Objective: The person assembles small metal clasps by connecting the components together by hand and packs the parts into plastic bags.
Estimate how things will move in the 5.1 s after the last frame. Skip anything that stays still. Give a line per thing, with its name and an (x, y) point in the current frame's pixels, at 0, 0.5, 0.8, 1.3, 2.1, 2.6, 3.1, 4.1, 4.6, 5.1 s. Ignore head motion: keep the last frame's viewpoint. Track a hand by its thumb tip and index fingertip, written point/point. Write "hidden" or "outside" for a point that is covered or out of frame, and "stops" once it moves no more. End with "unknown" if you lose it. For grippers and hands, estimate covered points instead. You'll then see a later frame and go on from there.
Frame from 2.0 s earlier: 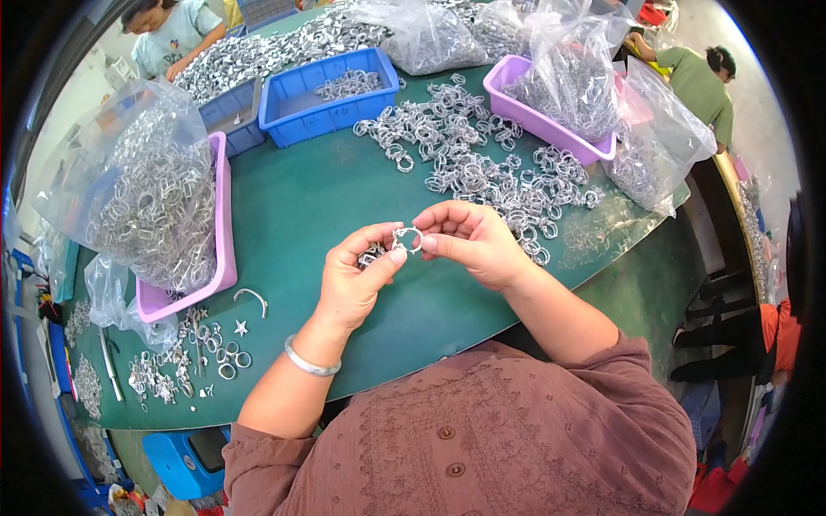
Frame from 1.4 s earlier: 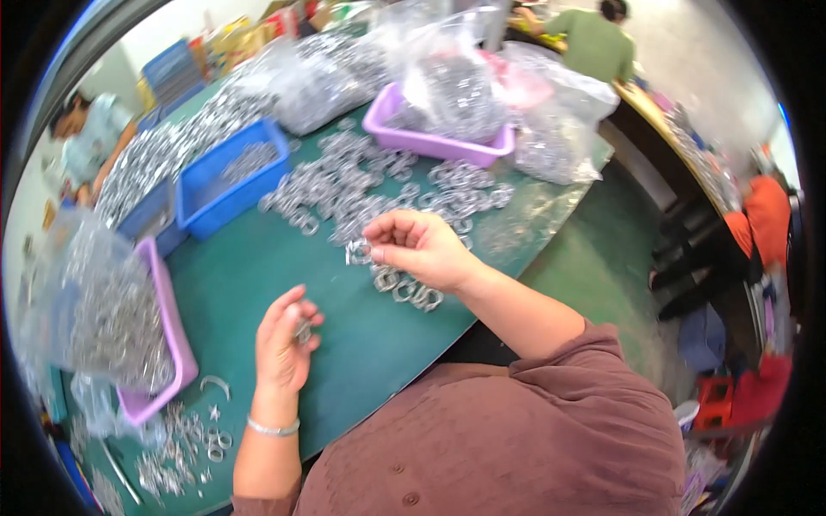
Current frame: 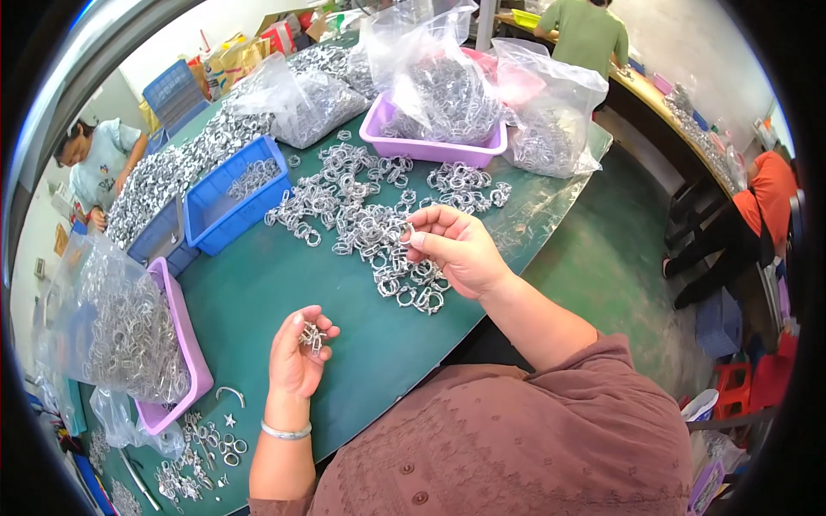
silver ring clasp: (401, 233) (513, 80) (549, 33) hidden hidden hidden hidden hidden hidden hidden
bunch of silver clasps: (311, 338) (310, 339) (305, 330) (235, 357) hidden hidden hidden hidden hidden hidden
silver ring clasp: hidden hidden hidden hidden hidden hidden (325, 267) (317, 299) (316, 311) (320, 315)
silver ring clasp: hidden hidden hidden hidden hidden hidden (329, 289) (338, 327) stops
left hand: (298, 314)/(314, 311) (285, 316)/(313, 312) (287, 309)/(306, 302) (220, 332)/(230, 318) (63, 272)/(52, 260) (300, 317)/(293, 303) (318, 325)/(313, 313) (328, 332)/(323, 312) (313, 328)/(302, 312) (318, 329)/(306, 313)
right hand: (417, 235)/(412, 222) (554, 72)/(555, 63) (557, 37)/(554, 29) (494, 61)/(486, 48) (388, 220)/(380, 207) (352, 252)/(344, 241) (329, 261)/(328, 258) (315, 296)/(305, 292) (332, 313)/(310, 300) (332, 314)/(317, 303)

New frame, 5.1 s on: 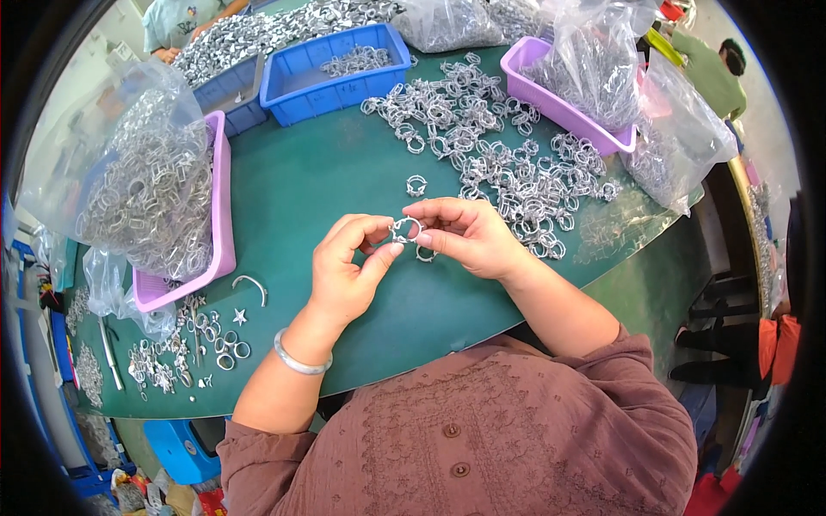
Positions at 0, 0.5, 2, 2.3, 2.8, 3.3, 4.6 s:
silver ring clasp: (405, 231) (405, 231) (406, 230) (405, 238) (404, 235) (405, 232) (362, 232)
left hand: (396, 246)/(390, 223) (393, 245)/(390, 226) (372, 231)/(383, 228) (375, 233)/(392, 254) (393, 246)/(395, 238) (395, 249)/(395, 228) (352, 227)/(370, 197)
right hand: (421, 236)/(405, 216) (428, 230)/(407, 213) (421, 236)/(411, 217) (422, 243)/(413, 226) (422, 246)/(414, 215) (422, 241)/(415, 200) (436, 228)/(424, 218)

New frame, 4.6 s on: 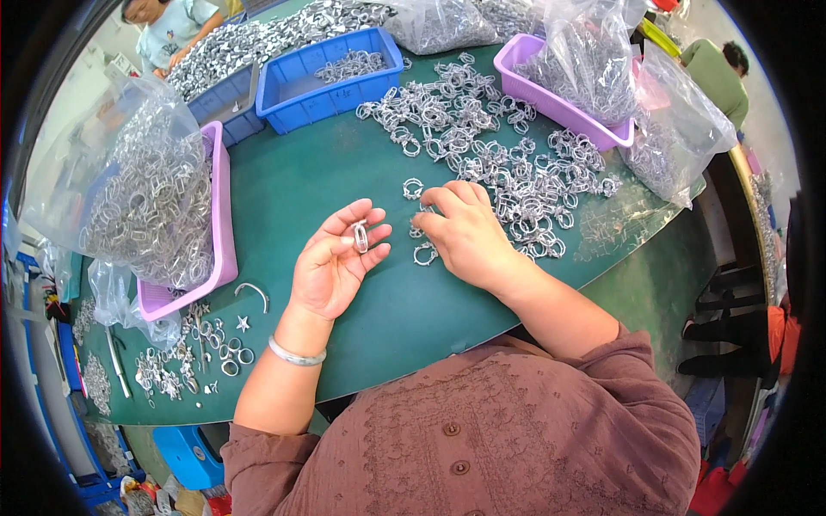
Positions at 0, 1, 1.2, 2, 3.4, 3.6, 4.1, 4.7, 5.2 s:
silver ring clasp: (360, 237) (373, 251) (375, 248) hidden (383, 280) (381, 278) (374, 277) (372, 265) (371, 264)
silver ring clasp: (417, 231) (395, 238) (399, 236) (698, 68) hidden hidden hidden hidden hidden
silver ring clasp: (425, 254) (425, 254) (425, 254) (425, 254) (402, 257) (401, 255) (392, 253) (389, 234) (391, 234)
left hand: (349, 233)/(367, 202) (389, 255)/(388, 217) (393, 255)/(393, 217) unknown
right hand: (434, 231)/(421, 221) (412, 252)/(412, 232) (416, 248)/(415, 227) (705, 63)/(707, 54) (418, 249)/(399, 230) (418, 243)/(401, 214) (422, 257)/(404, 227) (399, 251)/(400, 225) (400, 253)/(404, 228)

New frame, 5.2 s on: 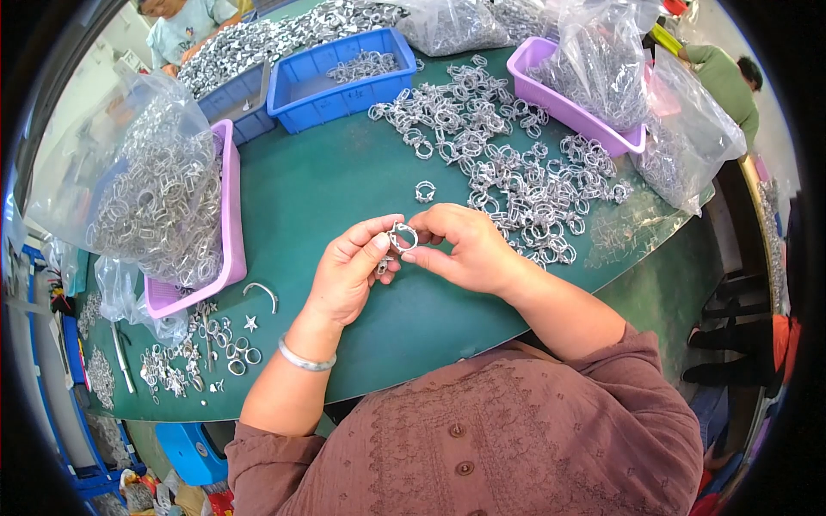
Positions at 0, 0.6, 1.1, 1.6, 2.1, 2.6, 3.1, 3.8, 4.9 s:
silver ring clasp: (382, 267) (381, 267) (382, 267) (381, 268) (377, 259) (373, 251) (369, 252) (370, 251) (367, 260)
silver ring clasp: (403, 237) (402, 235) (404, 232) (404, 231) (408, 237) (409, 235) (408, 233) (366, 228) (369, 248)
silver ring clasp: hidden hidden (423, 150) (423, 150) (423, 150) (423, 150) (423, 150) (423, 150) (400, 151)
left hand: (385, 236)/(398, 219) (384, 236)/(397, 219) (383, 236)/(396, 222) (385, 235)/(394, 225) (388, 240)/(395, 220) (396, 248)/(391, 212) (399, 253)/(386, 206) (344, 225)/(377, 213) (351, 216)/(378, 210)
right hand: (412, 256)/(415, 232) (414, 252)/(414, 225) (417, 245)/(412, 219) (417, 244)/(410, 218) (420, 245)/(413, 222) (422, 248)/(412, 214) (423, 245)/(414, 203) (437, 187)/(436, 167) (421, 156)/(421, 153)

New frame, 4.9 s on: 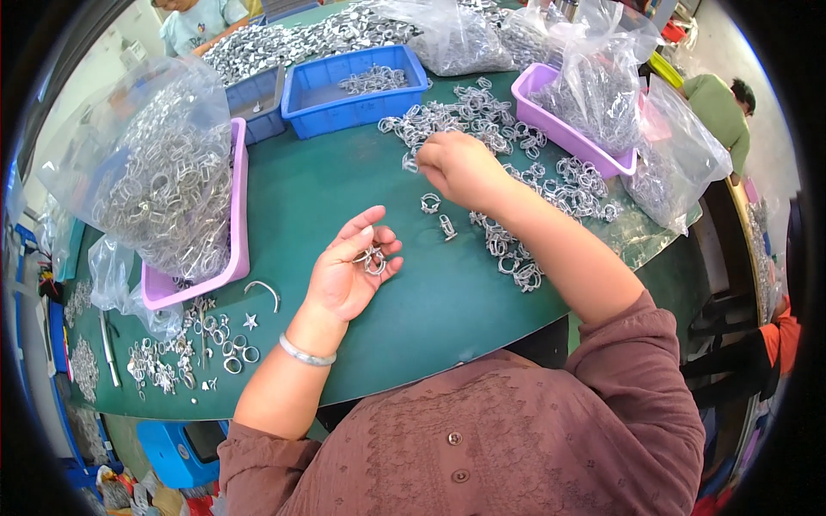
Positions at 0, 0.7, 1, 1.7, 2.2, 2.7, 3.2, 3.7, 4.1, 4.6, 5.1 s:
silver ring clasp: (373, 263) (376, 269) hidden hidden hidden hidden (379, 258) (362, 272) (369, 287) (370, 291) (370, 294)
silver ring clasp: (430, 203) (430, 203) (430, 203) (430, 203) (430, 203) (430, 203) (430, 203) (429, 203) (426, 203) (397, 223) (400, 228)
silver ring clasp: (412, 161) (402, 234) (404, 236) (407, 237) (407, 236) (405, 236) (401, 57) hidden hidden hidden hidden
left hand: (361, 220)/(386, 216) (379, 231)/(393, 230) (382, 233)/(396, 229) (385, 235)/(395, 227) (385, 231)/(398, 231) (381, 230)/(395, 234) (354, 210)/(387, 213) (364, 218)/(381, 216) (376, 226)/(388, 220) (376, 222)/(393, 225) (376, 227)/(395, 229)
right hand: (429, 168)/(429, 165) (419, 244)/(413, 217) (420, 244)/(413, 225) (419, 244)/(413, 223) (417, 243)/(412, 223) (419, 245)/(412, 225) (402, 61)/(418, 40) (435, 217)/(440, 201) (440, 202)/(435, 200) (408, 241)/(406, 206) (414, 239)/(407, 209)

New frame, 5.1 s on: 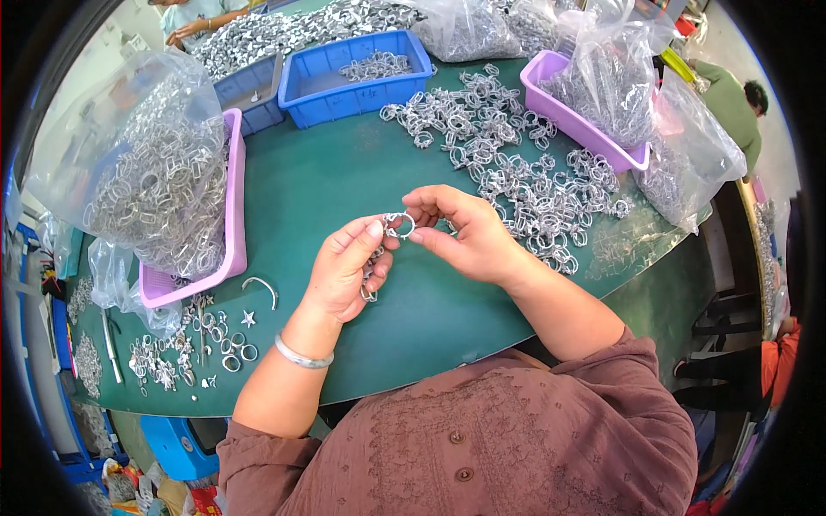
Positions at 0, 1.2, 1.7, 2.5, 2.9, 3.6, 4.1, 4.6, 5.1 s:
silver ring clasp: (372, 264) (369, 264) (369, 263) (370, 259) (368, 255) (364, 249) (361, 245) (363, 262) (361, 262)
silver ring clasp: (400, 224) (400, 223) (399, 221) (397, 221) (397, 217) (401, 220) (370, 216) (375, 244) (372, 250)
silver ring clasp: (452, 228) (452, 228) (452, 228) (452, 228) (452, 228) (452, 228) (452, 228) (441, 226) (436, 219)
left hand: (376, 221)/(397, 223) (374, 218)/(389, 228) (374, 217)/(386, 230) (372, 214)/(388, 230) (370, 212)/(385, 224) (389, 230)/(394, 211) (346, 217)/(377, 204) (361, 224)/(375, 217) (366, 221)/(379, 216)
right hand: (416, 234)/(409, 203) (413, 235)/(409, 213) (412, 235)/(406, 212) (412, 228)/(406, 205) (417, 227)/(412, 195) (418, 230)/(413, 190) (458, 186)/(448, 169) (449, 239)/(459, 220) (445, 236)/(447, 221)

